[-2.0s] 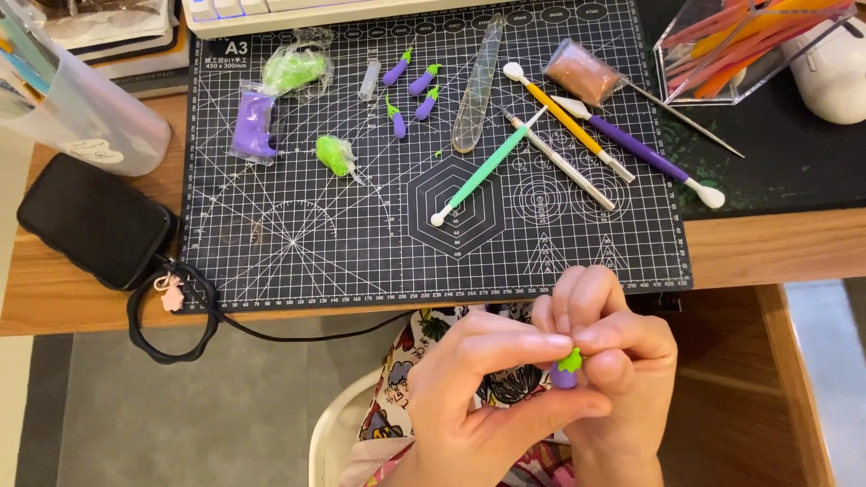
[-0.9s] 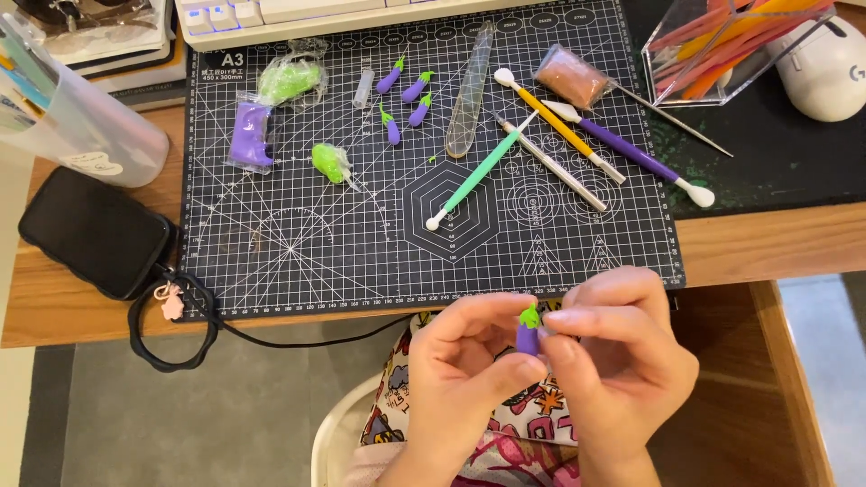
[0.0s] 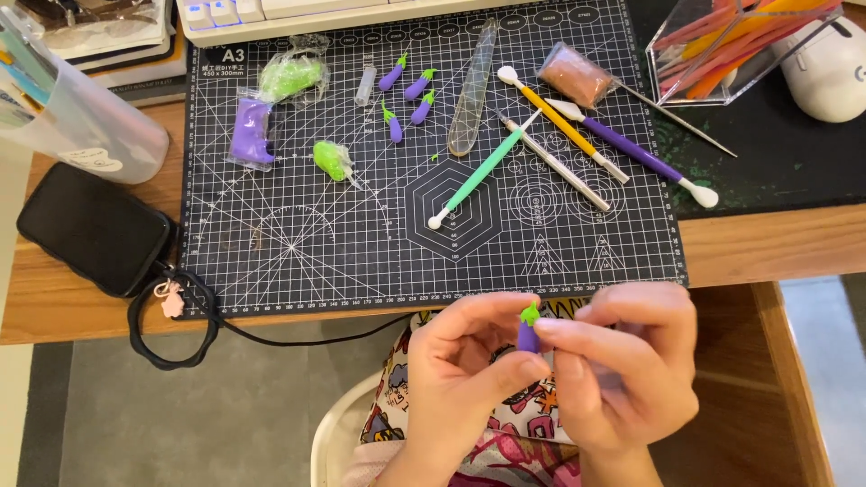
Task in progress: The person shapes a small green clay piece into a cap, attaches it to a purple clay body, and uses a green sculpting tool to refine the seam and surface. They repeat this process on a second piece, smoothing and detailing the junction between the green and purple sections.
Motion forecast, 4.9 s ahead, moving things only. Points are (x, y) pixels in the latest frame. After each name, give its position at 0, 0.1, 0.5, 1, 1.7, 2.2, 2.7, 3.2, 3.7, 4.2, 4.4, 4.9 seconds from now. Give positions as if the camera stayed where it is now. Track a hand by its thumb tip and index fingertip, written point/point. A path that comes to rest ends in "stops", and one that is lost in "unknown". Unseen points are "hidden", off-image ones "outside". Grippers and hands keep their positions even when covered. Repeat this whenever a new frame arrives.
purple clay eggplant with green cap: (529, 330) (526, 330) (505, 324) (426, 327) (519, 398) (499, 389) (511, 397) (515, 382) (516, 386) (514, 370) (504, 355) (464, 355)
mint green sculpting tool with white tips: (484, 168) (484, 168) (484, 168) (488, 196) (554, 380) (745, 455) outside outside outside (621, 480) (583, 396) (581, 362)
left hand: (550, 363)/(532, 304) (545, 363)/(528, 303) (522, 349)/(512, 297) (434, 341)/(447, 303) (506, 459)/(494, 349) (498, 398)/(499, 378) (503, 406)/(517, 377) (511, 388)/(523, 366) (509, 389)/(522, 367) (517, 380)/(523, 359) (501, 360)/(509, 338) (461, 367)/(459, 338)
right hand: (567, 347)/(548, 321) (573, 339)/(548, 325) (600, 322)/(562, 317) (509, 188)/(489, 192) (527, 407)/(511, 388) (807, 398)/(679, 395) (574, 467)/(573, 452) (570, 446)/(569, 434) (573, 443)/(574, 438) (569, 438)/(574, 423) (565, 399)/(568, 381) (605, 379)/(574, 339)

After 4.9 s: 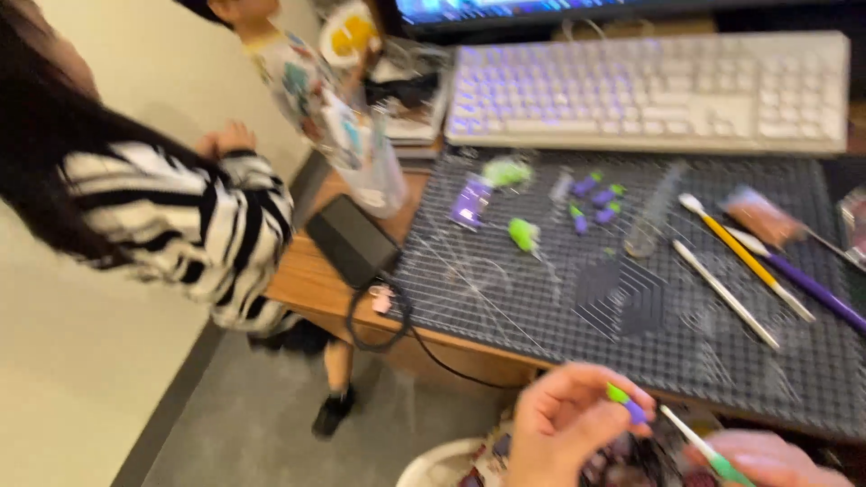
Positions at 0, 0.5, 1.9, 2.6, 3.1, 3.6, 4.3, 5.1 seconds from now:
purple clay eggplant with green cap: (628, 405) (652, 434) (661, 437) stops
mint green sculpting tool with white tips: (733, 476) outside outside outside outside outside outside outside
left hand: (626, 411)/(623, 391) (652, 436)/(658, 419) (657, 434)/(668, 423) (661, 437)/(671, 423) (659, 435)/(671, 424) (659, 436)/(668, 423) (664, 440)/(669, 425) (659, 435)/(670, 424)
right hand: outside/(725, 455) outside outside stops

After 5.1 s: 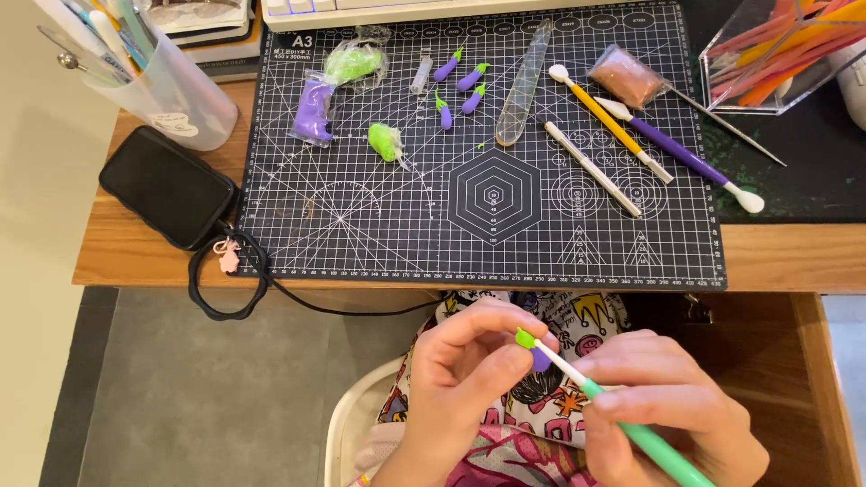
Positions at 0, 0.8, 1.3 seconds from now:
right hand: (584, 403)/(597, 404) (595, 417)/(607, 407) (583, 414)/(593, 413)

